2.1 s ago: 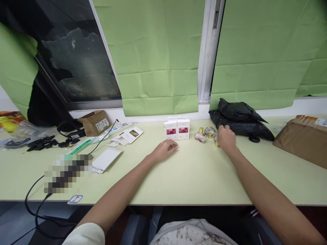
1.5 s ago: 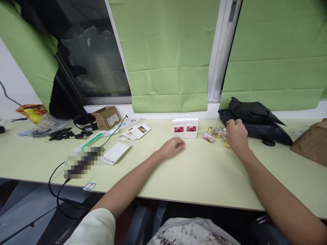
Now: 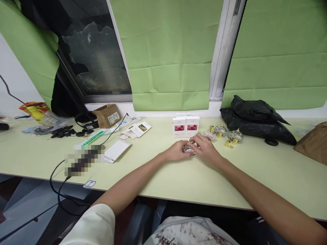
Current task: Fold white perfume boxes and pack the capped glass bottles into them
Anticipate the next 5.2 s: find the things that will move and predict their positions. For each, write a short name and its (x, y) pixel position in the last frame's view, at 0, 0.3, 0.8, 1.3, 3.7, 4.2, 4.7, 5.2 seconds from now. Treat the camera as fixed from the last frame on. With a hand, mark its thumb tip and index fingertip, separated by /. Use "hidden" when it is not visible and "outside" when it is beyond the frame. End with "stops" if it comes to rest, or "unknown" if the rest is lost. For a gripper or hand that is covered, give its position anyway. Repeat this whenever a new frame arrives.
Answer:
gold bottle cap: (227, 144) (227, 144) (227, 144) (227, 144) hidden hidden (222, 144) (219, 143)
left hand: (194, 154)/(193, 150) (195, 154)/(191, 150) (196, 156)/(192, 151) (197, 158)/(194, 153) (194, 152)/(185, 150) stops
right hand: (191, 143)/(190, 144) (191, 143)/(193, 145) (189, 143)/(196, 148) (192, 144)/(198, 150) (226, 143)/(229, 138) (230, 146)/(229, 143) (223, 145)/(223, 143) (223, 145)/(223, 144)

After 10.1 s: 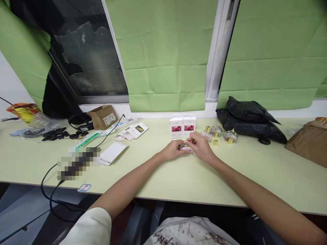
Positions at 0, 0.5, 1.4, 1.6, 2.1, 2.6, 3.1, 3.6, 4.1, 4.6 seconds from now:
gold bottle cap: (216, 142) (216, 142) (216, 142) (216, 142) (216, 142) (216, 142) (208, 140) (201, 137) (193, 135) (186, 141)
right hand: (187, 141)/(191, 145) (189, 142)/(186, 141) (188, 141)/(186, 138) (190, 139)/(185, 140) (188, 140)/(185, 140) (188, 140)/(189, 141) (215, 132)/(216, 129) (208, 143)/(207, 140) (195, 138)/(194, 133) (189, 144)/(186, 139)

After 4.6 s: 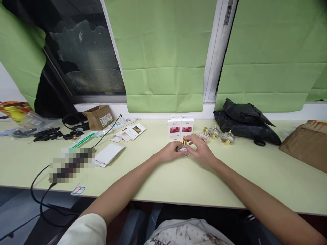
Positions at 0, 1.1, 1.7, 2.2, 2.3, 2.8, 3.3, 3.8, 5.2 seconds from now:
round glass perfume bottle: (183, 150) (183, 149) (186, 150) (189, 149) stops
gold bottle cap: (184, 142) (185, 142) (187, 141) (190, 140) stops
white perfume box with red picture: (174, 130) (174, 130) (174, 130) (174, 130) (174, 130) (174, 130) (174, 130) (174, 132) (178, 136)
left hand: (189, 154)/(182, 152) (188, 154)/(182, 152) (184, 149)/(181, 146) (180, 145)/(179, 144) (179, 143)/(178, 143) (172, 136)/(171, 137) (171, 134)/(164, 127) (177, 138)/(170, 129) (179, 142)/(173, 128)

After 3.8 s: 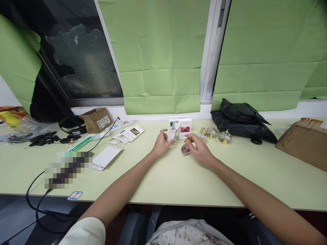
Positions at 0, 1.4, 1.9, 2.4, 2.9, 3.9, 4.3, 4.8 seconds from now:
round glass perfume bottle: (186, 150) (188, 149) (186, 149) (186, 149) (186, 149) (194, 136) (191, 136) (188, 138)
gold bottle cap: (188, 141) (189, 141) (187, 140) (187, 141) (187, 143) (203, 130) (200, 131) (195, 132)
white perfume box with red picture: (171, 134) (175, 138) (174, 139) (173, 134) (175, 137) (181, 142) (181, 144) (183, 146)
left hand: (175, 140)/(167, 131) (177, 144)/(170, 129) (178, 146)/(172, 132) (177, 142)/(169, 131) unknown
right hand: (188, 142)/(185, 137) (187, 143)/(187, 140) (188, 143)/(186, 137) (187, 144)/(185, 139) (185, 149)/(186, 148) (195, 133)/(196, 130) (192, 135)/(194, 131) (189, 139)/(193, 130)

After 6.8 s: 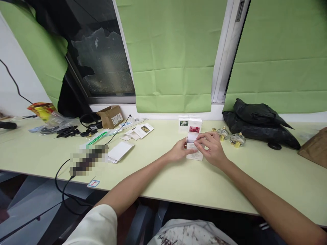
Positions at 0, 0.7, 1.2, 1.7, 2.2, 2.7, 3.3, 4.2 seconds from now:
white perfume box with red picture: (194, 148) (187, 141) (190, 144) (190, 144) (191, 144) (191, 145) (190, 144) (188, 141)
left hand: (198, 151)/(197, 142) (190, 143)/(187, 136) (192, 144)/(185, 135) (190, 142)/(187, 138) (187, 139)/(187, 138) (187, 139)/(187, 136) (188, 143)/(189, 139) (187, 143)/(184, 136)
right hand: (197, 144)/(195, 146) (201, 140)/(197, 132) (198, 142)/(194, 138) (198, 142)/(196, 137) (201, 139)/(199, 130) (200, 139)/(195, 136) (199, 141)/(195, 138) (198, 143)/(197, 132)

